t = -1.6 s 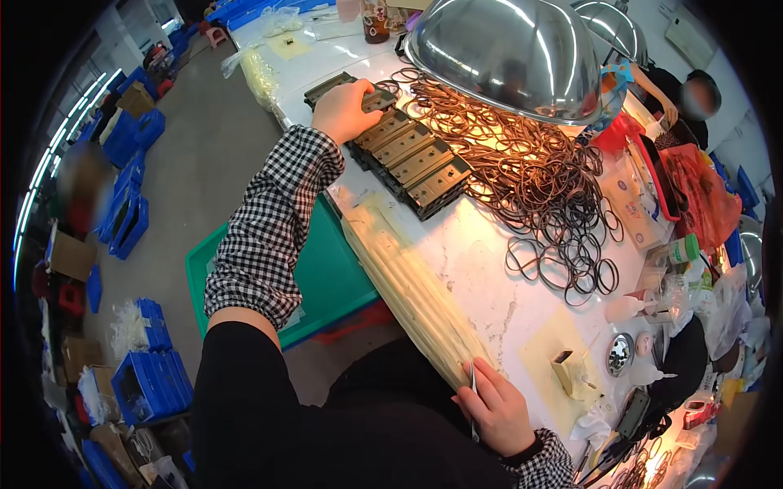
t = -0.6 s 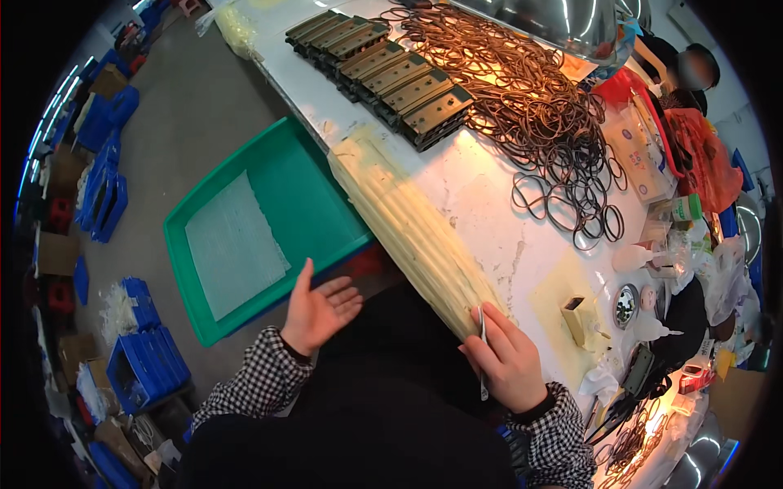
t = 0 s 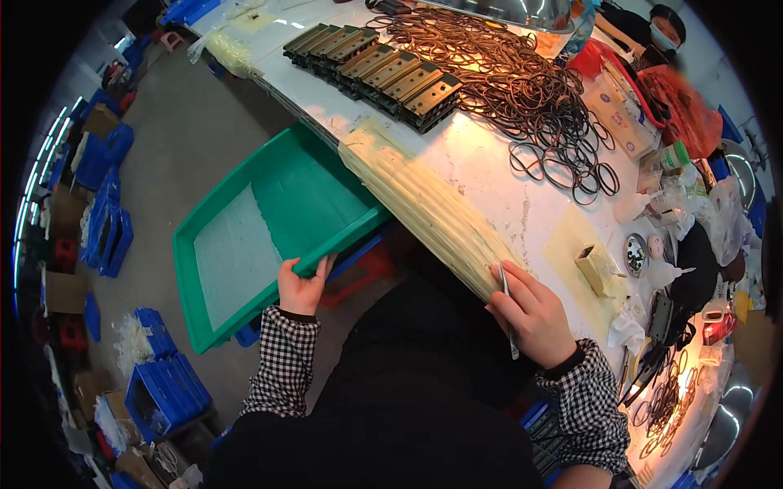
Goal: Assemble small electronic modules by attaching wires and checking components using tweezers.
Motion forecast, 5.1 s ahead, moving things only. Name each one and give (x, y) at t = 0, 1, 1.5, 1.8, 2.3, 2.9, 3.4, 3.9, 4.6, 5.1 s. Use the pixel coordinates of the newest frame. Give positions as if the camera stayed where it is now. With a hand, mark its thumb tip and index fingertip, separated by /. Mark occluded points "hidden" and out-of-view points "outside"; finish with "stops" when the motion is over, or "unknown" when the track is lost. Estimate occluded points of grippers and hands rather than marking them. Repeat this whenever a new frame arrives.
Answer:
green plastic tray: (272, 232) (189, 217) (225, 222) (235, 224) (210, 193) (135, 328) (219, 379) (261, 373) (267, 382) hidden
metal tweezers: (508, 312) (549, 371) (612, 402) (603, 398) (584, 391) (606, 400) outside outside outside hidden
left hand: (299, 256)/(315, 245) (210, 254)/(220, 236) (235, 266)/(243, 258) (244, 265)/(251, 257) (211, 237)/(216, 234) (155, 310)/(161, 325) (221, 363)/(229, 378) (230, 357)/(236, 371) (257, 298)/(256, 305) (311, 251)/(305, 255)
right hand: (494, 308)/(500, 296) (510, 388)/(533, 350) (583, 444)/(600, 380) (572, 432)/(591, 374) (551, 422)/(575, 365) (579, 441)/(587, 374) (651, 480)/(631, 440) outside/(606, 441) outside/(594, 444) (551, 474)/outside

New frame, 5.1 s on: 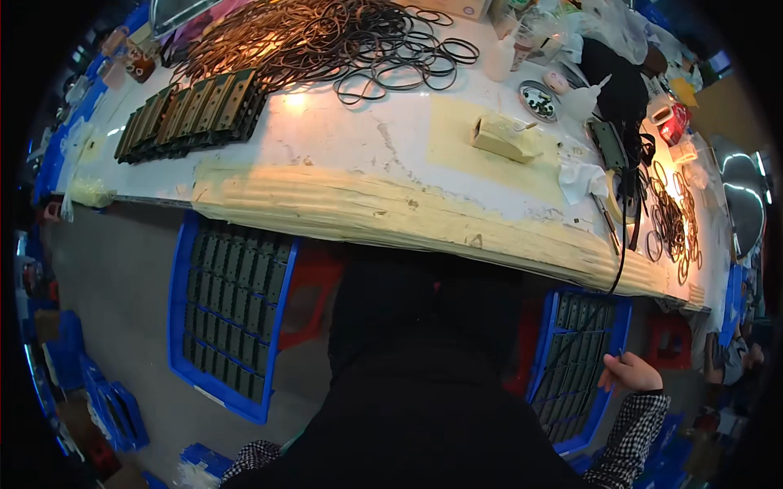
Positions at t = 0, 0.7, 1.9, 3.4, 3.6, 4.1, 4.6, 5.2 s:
green plastic tray: hidden hidden (596, 428) (597, 365) (579, 380) (593, 374) stops
left hand: (256, 303)/(256, 309) (284, 253)/(279, 258) (319, 257)/(311, 259) (357, 345)/(352, 343) (499, 324)/(500, 321) (560, 333)/(558, 333) (550, 352)/(551, 351) (558, 344)/(549, 345)
right hand: (607, 357)/(603, 386) (472, 464)/(475, 468) (567, 393)/(570, 394) (629, 339)/(629, 344) (625, 366)/(629, 370) (623, 376)/(627, 379) stops

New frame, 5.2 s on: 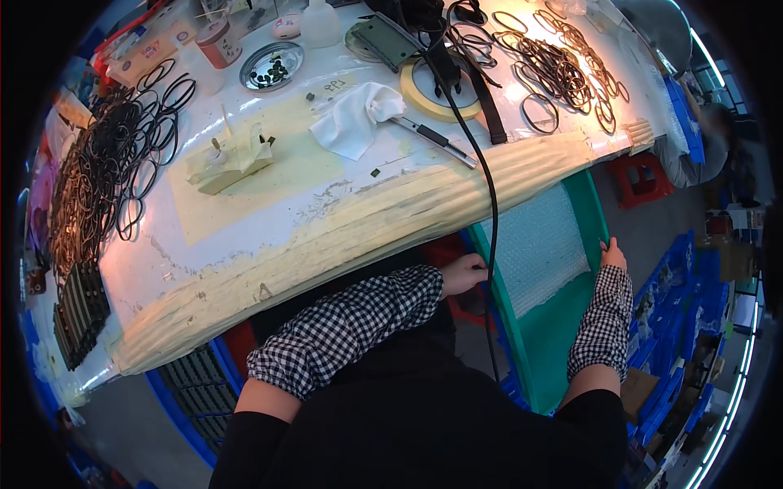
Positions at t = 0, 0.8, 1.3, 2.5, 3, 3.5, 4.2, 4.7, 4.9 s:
green plastic tray: (547, 287) (404, 388) stops
blue tray of toy tank chassis: (198, 394) (198, 394) (198, 394) (227, 362) (223, 380) (216, 388) (214, 395) (205, 403) (205, 403)
metal tweezers: hidden hidden (329, 301) (327, 288) (317, 298) (311, 297) (304, 297) (305, 301) (312, 301)
left hand: (496, 272)/(489, 274) (389, 317)/(402, 303) (203, 401)/(203, 399) (222, 418)/(229, 431) (220, 414)/(222, 429) (222, 419)/(222, 435) (229, 436)/(226, 437) (241, 430)/(231, 433) (241, 424)/(226, 428)
right hand: (603, 245)/(610, 245) (689, 209)/(660, 184) (328, 338)/(301, 295) (325, 318)/(314, 274) (309, 322)/(295, 287) (305, 323)/(292, 290) (301, 326)/(289, 288) (300, 326)/(287, 291) (304, 326)/(293, 291)

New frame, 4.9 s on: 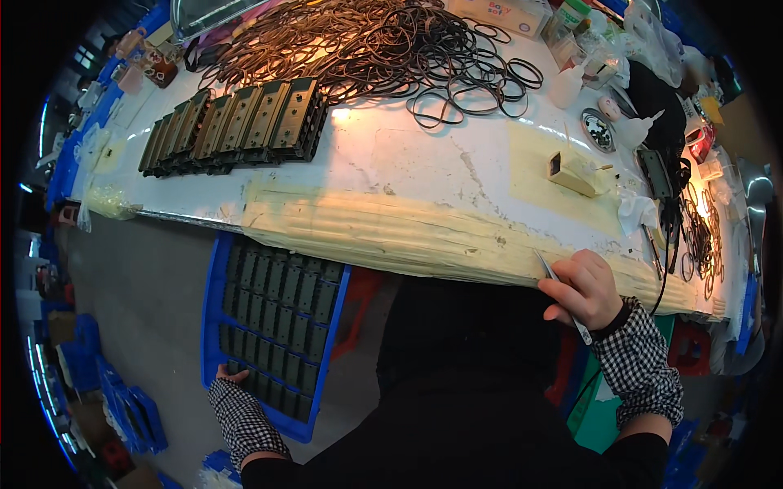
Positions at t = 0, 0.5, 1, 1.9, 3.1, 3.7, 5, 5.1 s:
bunch of green toy tank chassis: (237, 373) (236, 378) (242, 384) (239, 385) (214, 384) (395, 170) (406, 150) (406, 150)
green toy tank chassis: hidden hidden hidden hidden (211, 380) (385, 155) (357, 144) (346, 137)
left hand: (248, 375)/(224, 367) (246, 377)/(221, 369) (254, 384)/(227, 381) (251, 387)/(236, 381) (209, 383)/(205, 370) (427, 173)/(415, 161) (371, 181)/(349, 129) (367, 165)/(333, 122)

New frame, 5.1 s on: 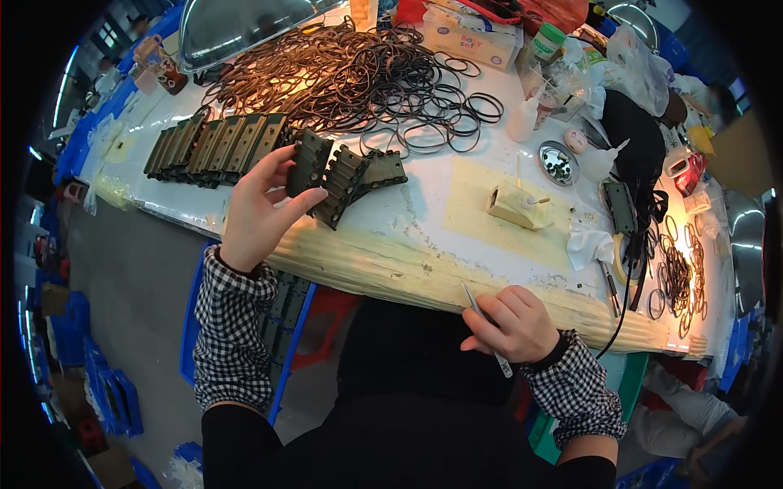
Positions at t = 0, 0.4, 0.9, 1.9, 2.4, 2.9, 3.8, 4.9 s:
metal tweezers: (488, 331) (496, 322) (542, 339) (663, 275) hidden hidden hidden (588, 266)
green toy tank chassis: (308, 167) (399, 283) (489, 329) (431, 251) (432, 255) (430, 259) (422, 263) (486, 277)
black rubber track loop: hidden hidden hidden hidden hidden hidden (678, 272) (546, 285)
left hand: (321, 193)/(301, 153) (403, 326)/(403, 258) (460, 366)/(481, 277) (417, 238)/(441, 228) (419, 246)/(440, 233) (420, 254)/(438, 238) (410, 259)/(429, 240) (484, 268)/(506, 272)
right hand: (462, 343)/(475, 317) (472, 339)/(482, 314) (496, 363)/(532, 349) (666, 278)/(669, 259) (688, 262)/(691, 266) (691, 261)/(694, 253) (677, 269)/(679, 269) (546, 269)/(533, 271)

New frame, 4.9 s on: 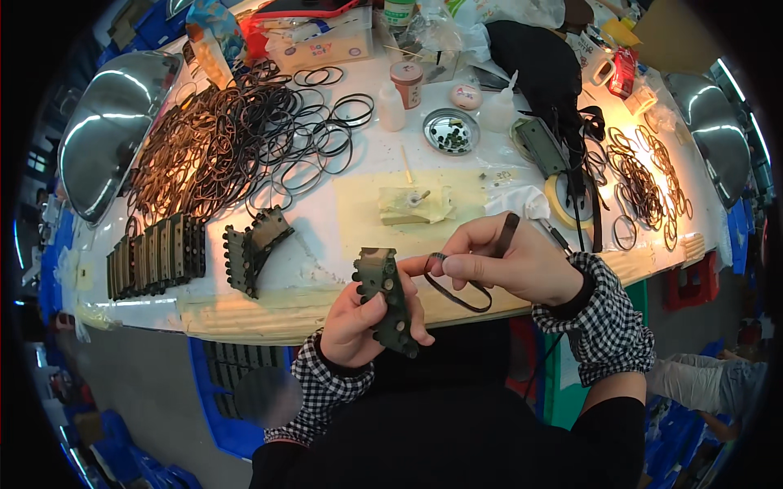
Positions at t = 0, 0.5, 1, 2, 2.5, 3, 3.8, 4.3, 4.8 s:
metal tweezers: (504, 242) (477, 233) (481, 240) (466, 244) (466, 256) (473, 246) (469, 277) (454, 292) (458, 274)
green toy tank chassis: (387, 301) (373, 309) (349, 303) (346, 306) (362, 320) (332, 308) (385, 302) stops
black rubber track loop: (458, 284) (445, 277) (415, 276) (412, 277) (420, 288) (394, 267) (418, 304) (401, 301) (410, 307)
left hand: (378, 296)/(412, 284) (366, 299)/(406, 276) (334, 291)/(375, 265) (329, 294)/(369, 266) (350, 306)/(401, 278) (311, 292)/(355, 261) (382, 296)/(395, 271) (377, 291)/(389, 264) (378, 294)/(397, 268)
right hand: (449, 269)/(441, 272) (428, 248)/(419, 264) (432, 259)/(422, 256) (422, 258)/(410, 264) (420, 259)/(420, 256) (426, 252)/(426, 252) (413, 275)/(415, 268) (410, 274)/(416, 266) (413, 276)/(421, 272)

